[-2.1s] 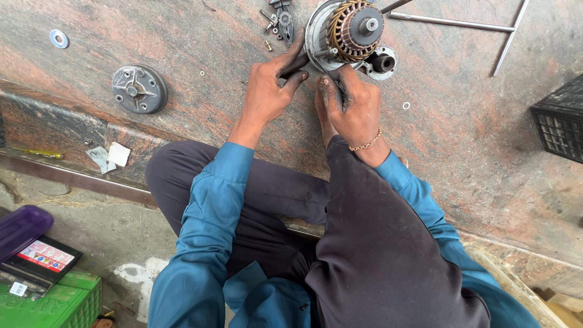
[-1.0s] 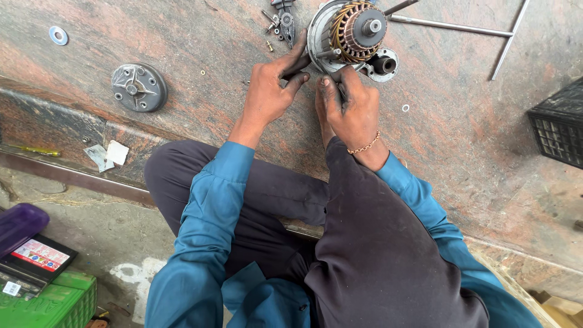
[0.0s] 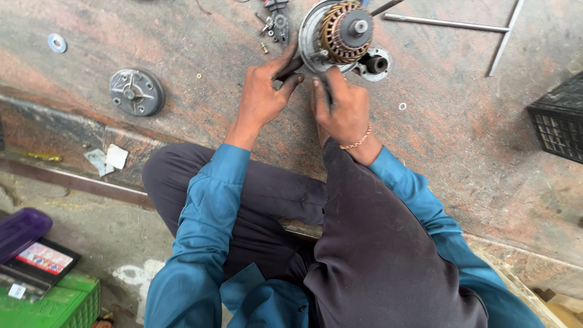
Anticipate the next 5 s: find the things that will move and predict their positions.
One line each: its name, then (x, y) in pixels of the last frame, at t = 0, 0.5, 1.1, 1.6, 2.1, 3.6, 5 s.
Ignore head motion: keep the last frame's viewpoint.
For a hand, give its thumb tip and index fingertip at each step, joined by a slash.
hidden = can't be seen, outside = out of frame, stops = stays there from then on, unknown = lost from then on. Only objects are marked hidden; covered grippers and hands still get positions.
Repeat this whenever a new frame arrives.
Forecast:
starter motor armature with housing: (338, 36) (340, 36) (341, 37) (340, 36) (339, 36) (324, 39) (328, 38)
folded dark sandpaper piece: (327, 91) (325, 89) (323, 89) (315, 86) (317, 85) (369, 61) (365, 58)
left hand: (301, 78)/(298, 34) (302, 79)/(300, 37) (299, 78)/(298, 34) (302, 78)/(299, 35) (300, 79)/(299, 35) (312, 67)/(292, 13) (316, 69)/(295, 13)
right hand: (316, 81)/(322, 76) (315, 81)/(321, 74) (315, 82)/(321, 68) (309, 78)/(312, 62) (308, 77)/(313, 62) (354, 59)/(361, 44) (358, 51)/(371, 53)

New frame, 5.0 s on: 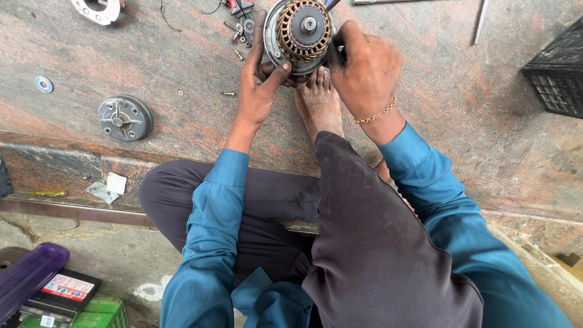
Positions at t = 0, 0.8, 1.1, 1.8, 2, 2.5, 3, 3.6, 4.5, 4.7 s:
starter motor armature with housing: (300, 36) (300, 36) (299, 35) (298, 35) (294, 35) (289, 35) (291, 37) (291, 36) (284, 36) (284, 35)
folded dark sandpaper piece: (339, 49) (353, 39) (337, 37) (343, 44) (332, 50) (344, 41) (356, 32) (331, 32) (344, 38) (331, 38)
left hand: (293, 68)/(262, 16) (291, 67)/(263, 18) (293, 67)/(262, 17) (290, 68)/(261, 17) (288, 67)/(259, 17) (284, 67)/(255, 19) (286, 70)/(257, 17) (287, 67)/(258, 17) (277, 67)/(254, 14) (277, 65)/(258, 16)
right hand: (330, 43)/(344, 44) (344, 30)/(355, 32) (334, 30)/(343, 24) (337, 34)/(345, 35) (328, 49)/(337, 45) (326, 31)/(334, 28) (340, 20)/(347, 25) (324, 20)/(338, 15) (335, 30)/(347, 22) (328, 35)/(339, 20)

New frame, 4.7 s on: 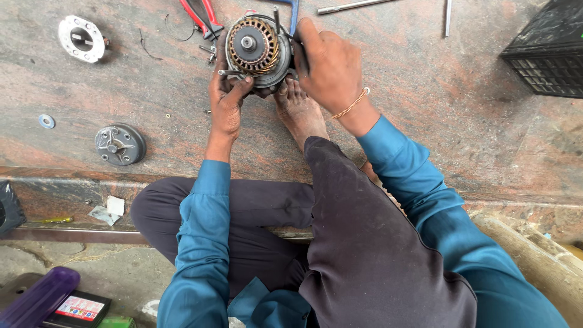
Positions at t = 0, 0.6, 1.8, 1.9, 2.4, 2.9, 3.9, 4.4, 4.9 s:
starter motor armature with housing: (257, 52) (262, 50) (262, 50) (262, 50) (271, 39) (276, 33) (260, 47) (279, 38) (281, 43)
folded dark sandpaper piece: (299, 49) (296, 41) hidden hidden (364, 87) (406, 72) (307, 23) (324, 44) (332, 55)
left hand: (253, 81)/(230, 37) (259, 80)/(230, 33) (259, 80)/(230, 32) (259, 80)/(231, 33) (260, 62)/(243, 24) (263, 48)/outside (232, 77)/(218, 56) (272, 97)/(249, 54) (271, 83)/(245, 24)
right hand: (296, 47)/(304, 32) (288, 32)/(299, 26) (290, 16)/(284, 8) (285, 16)/(277, 8) (356, 80)/(350, 73) (394, 72)/(391, 65) (297, 27)/(291, 23) (316, 33)/(312, 23) (322, 44)/(319, 37)

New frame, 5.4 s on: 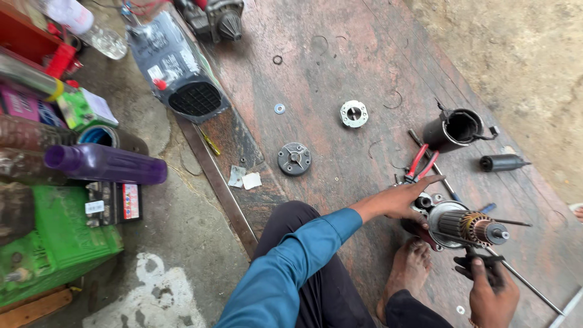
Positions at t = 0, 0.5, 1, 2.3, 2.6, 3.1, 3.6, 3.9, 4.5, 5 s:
starter motor armature with housing: (457, 226) (443, 220) (445, 222) (439, 219) (437, 223) stops
folded dark sandpaper piece: (481, 264) (458, 257) (455, 258) (461, 258) (452, 258) (449, 256) (447, 253) (442, 254) stops
left hand: (426, 229)/(442, 175) (424, 224)/(405, 184) (426, 225)/(409, 184) (421, 217)/(407, 170) (424, 214)/(422, 164) (416, 214)/(413, 180) (413, 225)/(411, 190) (412, 227)/(408, 191) (413, 229)/(410, 195) (413, 231)/(410, 198)
right hand: (478, 258)/(475, 255) (441, 245)/(445, 245) (439, 249)/(450, 246) (448, 251)/(453, 247) (439, 250)/(447, 247) (437, 250)/(447, 242) (431, 246)/(439, 240) (428, 246)/(434, 245) (427, 247)/(425, 247) (429, 250)/(426, 250)

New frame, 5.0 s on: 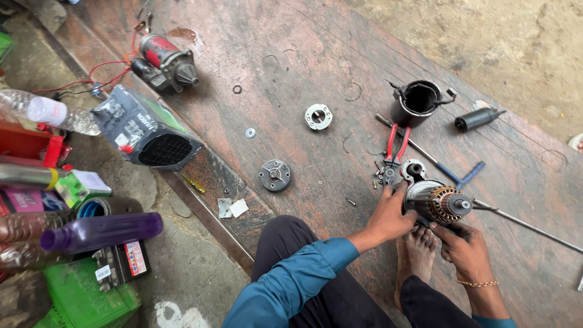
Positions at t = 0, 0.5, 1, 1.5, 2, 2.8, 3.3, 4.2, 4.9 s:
starter motor armature with housing: (431, 200) (423, 203) (419, 206) (419, 208) (421, 209) (425, 212) (427, 215) (427, 212) (432, 207)
folded dark sandpaper piece: (448, 230) (458, 245) (447, 243) (418, 243) (475, 242) (475, 233) (474, 246) hidden (465, 246)
left hand: (412, 212)/(401, 180) (400, 221)/(393, 184) (388, 218)/(393, 182) (392, 219)/(394, 182) (399, 222)/(396, 182) (399, 231)/(394, 191) (428, 262)/(428, 230) (423, 259)/(420, 227) (428, 246)/(436, 233)
right hand: (435, 227)/(433, 228) (436, 239)/(437, 238) (426, 237)/(433, 234) (412, 241)/(412, 239) (463, 238)/(465, 235) (443, 237)/(440, 223) (455, 242)/(452, 239) unknown

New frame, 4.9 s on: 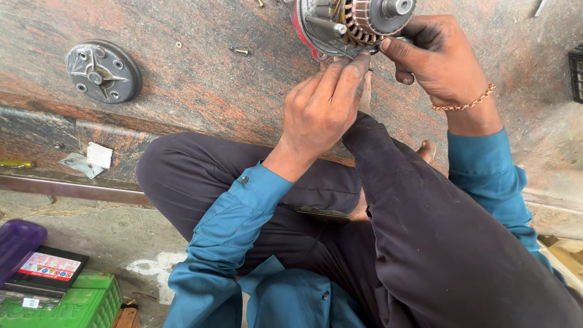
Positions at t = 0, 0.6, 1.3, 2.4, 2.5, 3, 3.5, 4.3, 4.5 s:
starter motor armature with housing: (344, 21) (344, 14) (344, 14) (344, 14) (344, 14) (344, 14) (344, 14) (340, 8) (341, 10)
folded dark sandpaper piece: (405, 40) (387, 74) (361, 75) (360, 75) (359, 72) (361, 70) (384, 60) outside outside
thin dark gasket ring: (364, 53) (329, 71) (325, 62) (323, 62) (322, 60) (332, 58) (340, 57) hidden hidden
left hand: (357, 73)/(363, 53) (342, 103)/(339, 92) (334, 119)/(337, 85) (344, 95)/(337, 84) (343, 96)/(335, 85) (338, 86)/(331, 75) (333, 62)/(322, 59) (330, 34)/(305, 28) (330, 33)/(306, 23)
right hand: (385, 44)/(379, 45) (363, 69)/(373, 65) (339, 69)/(345, 63) (335, 67)/(345, 59) (336, 66)/(345, 57) (342, 68)/(352, 54) (368, 65)/(373, 58) outside outside

